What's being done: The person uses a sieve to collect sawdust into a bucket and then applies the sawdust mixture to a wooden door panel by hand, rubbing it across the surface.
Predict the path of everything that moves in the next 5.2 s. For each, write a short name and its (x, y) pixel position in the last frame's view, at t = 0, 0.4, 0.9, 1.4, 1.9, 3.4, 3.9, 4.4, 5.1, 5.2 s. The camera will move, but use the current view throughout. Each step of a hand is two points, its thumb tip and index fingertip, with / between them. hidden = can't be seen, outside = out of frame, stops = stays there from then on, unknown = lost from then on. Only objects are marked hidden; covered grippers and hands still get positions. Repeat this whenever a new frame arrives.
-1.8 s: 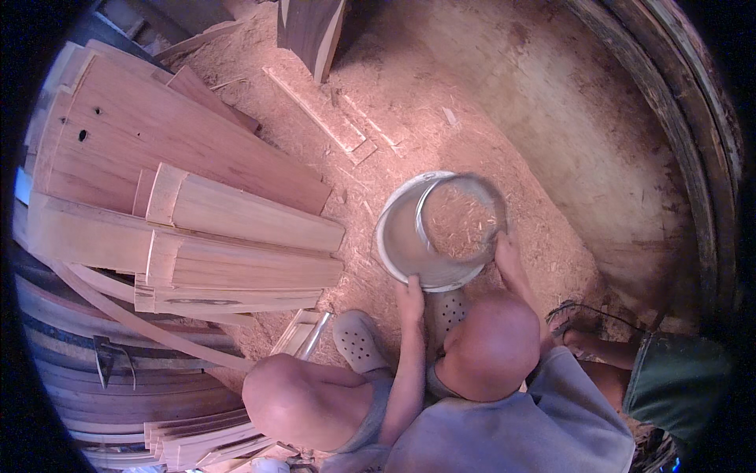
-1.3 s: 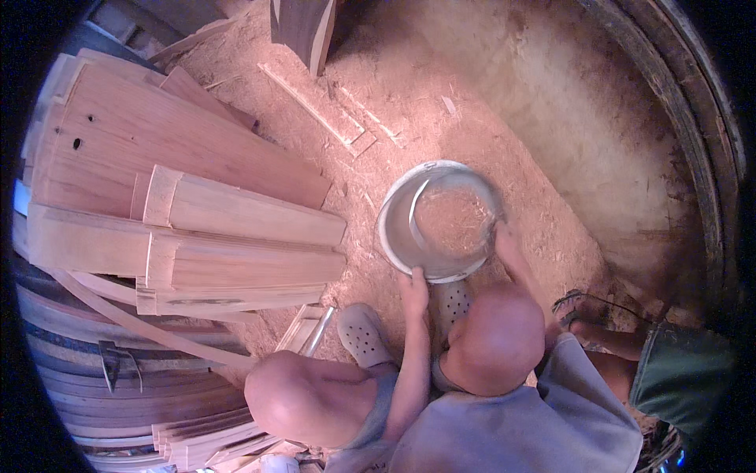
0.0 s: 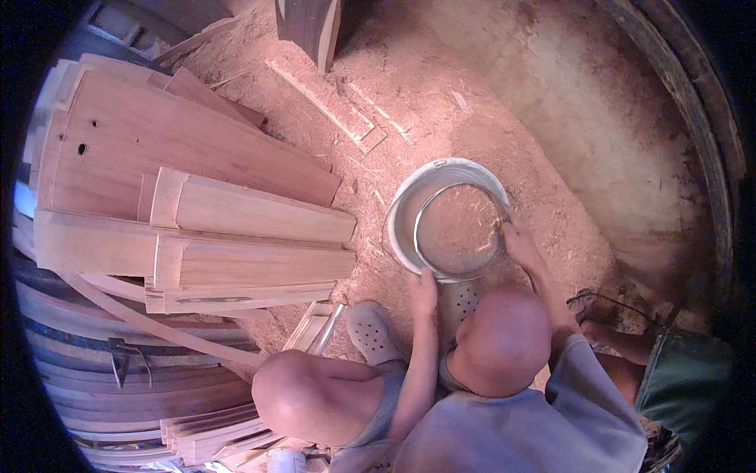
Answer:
round metal sieve: (458, 229) (459, 228) (476, 209) (477, 208) (509, 173) (382, 25) (446, 75) (507, 121) (473, 209) (474, 208)
right hand: (507, 220)/(503, 210) (506, 217)/(503, 204) (516, 222)/(513, 211) (518, 217)/(512, 209) (546, 188)/(536, 187) (380, 42)/(396, 21) (467, 82)/(454, 81) (534, 148)/(517, 138) (512, 226)/(503, 231) (509, 225)/(500, 227)

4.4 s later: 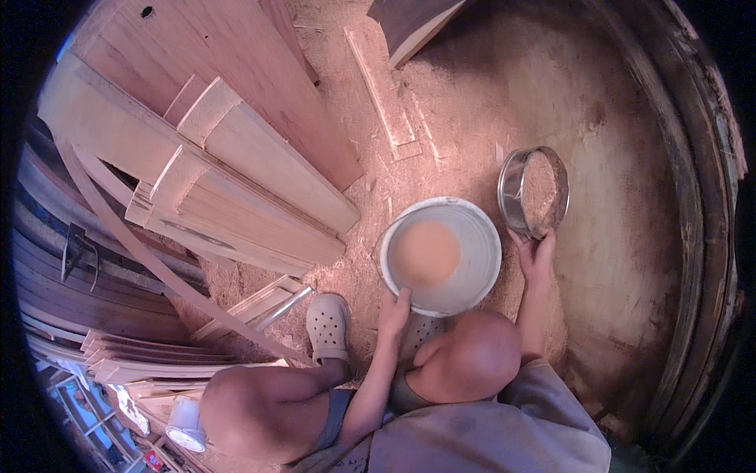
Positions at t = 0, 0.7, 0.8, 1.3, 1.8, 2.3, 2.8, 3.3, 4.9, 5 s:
round metal sieve: (533, 192) (464, 253) (466, 252) (465, 250) (469, 248) (482, 242) (474, 252) (474, 253) (476, 245) (480, 244)
right hand: (544, 226)/(533, 210) (492, 282)/(482, 283) (491, 280)/(481, 279) (495, 275)/(487, 275) (501, 271)/(497, 273) (501, 272)/(497, 270) (503, 272)/(499, 265) (504, 273)/(498, 271) stops

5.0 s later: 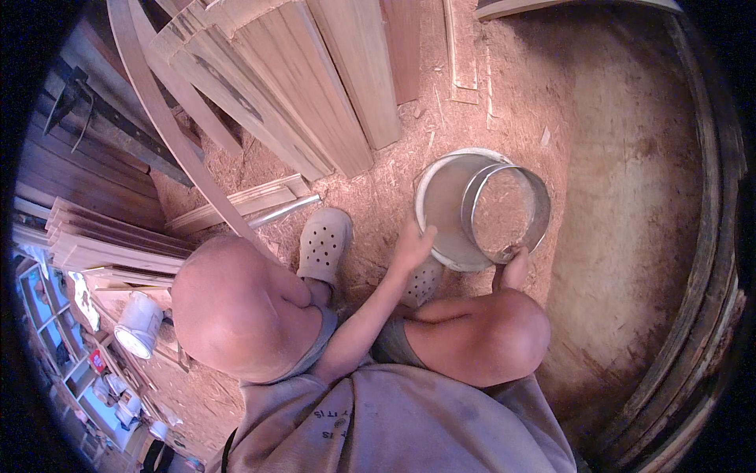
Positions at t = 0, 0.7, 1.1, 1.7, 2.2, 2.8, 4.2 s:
round metal sieve: (506, 214) (495, 217) (490, 219) (503, 212) (487, 215) (504, 215) (492, 222)

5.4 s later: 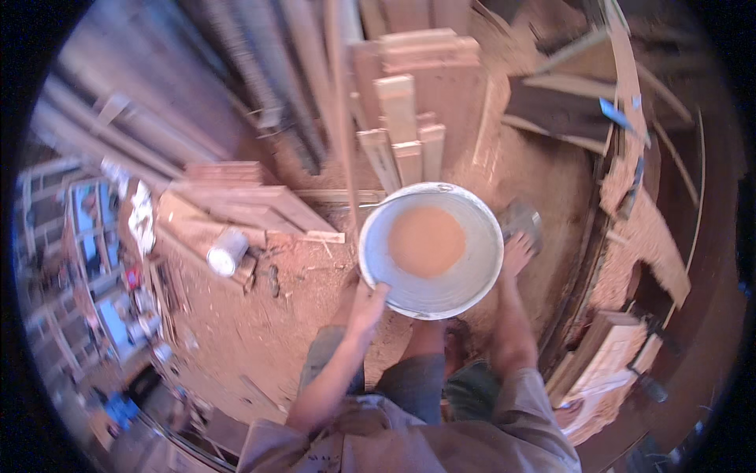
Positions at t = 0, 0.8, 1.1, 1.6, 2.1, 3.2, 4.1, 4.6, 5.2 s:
white plastic bucket: (431, 251) (210, 383) (181, 416) (151, 399) (175, 396) (158, 391) (134, 376) (135, 393) (142, 399)
round metal sieve: (520, 226) (424, 299) (290, 285) (215, 290) (135, 290) (144, 317) stops
left hand: (385, 286)/(381, 266) (231, 409)/(233, 402) (198, 437)/(201, 432) (160, 413)/(166, 410) (181, 400)/(180, 399) (156, 397)/(158, 395) (137, 386)/(140, 386) (139, 399)/(143, 400) (147, 406)/(151, 406)
right hand: (514, 238)/(520, 234) (419, 288)/(446, 282) (288, 291)/(298, 269) (205, 291)/(211, 273) (129, 296)/(131, 286) (139, 318)/(140, 313) (127, 376)/(127, 376) (147, 392)/(147, 391) (151, 397)/(151, 396)

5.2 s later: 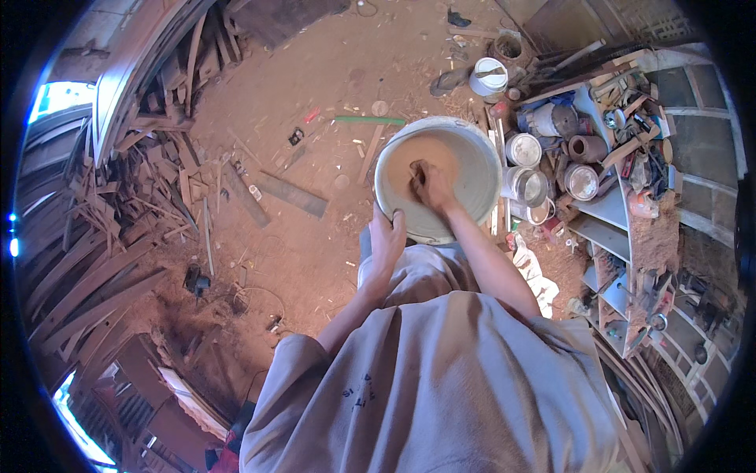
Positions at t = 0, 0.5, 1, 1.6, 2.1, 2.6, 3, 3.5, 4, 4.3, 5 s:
white plastic bucket: (438, 180) (414, 178) (372, 156) (276, 143) (228, 81) (197, 51) outside outside outside outside outside
left hand: (397, 212)/(390, 200) (368, 207)/(360, 194) (317, 197)/(315, 187) (244, 171)/(250, 169) (190, 103)/(195, 102) (160, 64)/(165, 64) (146, 14)/(149, 16) outside outside outside outside
right hand: (416, 177)/(417, 173) (405, 171)/(410, 173) (485, 249)/(491, 239) (66, 100)/(89, 91) unknown

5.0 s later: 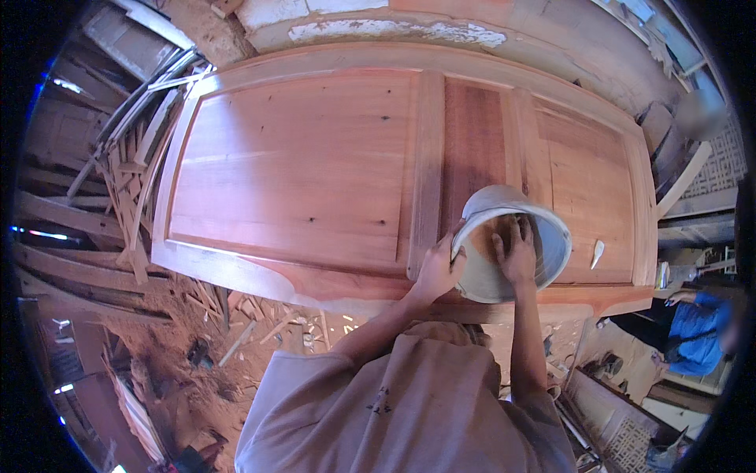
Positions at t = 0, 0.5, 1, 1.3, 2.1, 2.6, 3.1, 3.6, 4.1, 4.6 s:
white plastic bucket: (510, 246) (515, 233) (527, 258) (535, 268) (583, 271) (614, 212) (601, 197) stops
left hand: (462, 250)/(459, 234) (473, 235)/(469, 224) (479, 281)/(466, 264) (479, 301)/(452, 283) (538, 297)/(526, 282) (582, 229)/(567, 218) (569, 219)/(550, 215) (537, 253)/(513, 251) (521, 277)/(505, 270) (527, 275)/(510, 268)
right hand: (500, 237)/(517, 217) (522, 230)/(527, 219) (486, 259)/(493, 239) (481, 266)/(480, 250) (527, 270)/(528, 260) (602, 193)/(605, 208) (662, 199)/(662, 208) (657, 192)/(655, 197) (659, 199)/(655, 199) (645, 215)/(653, 206)

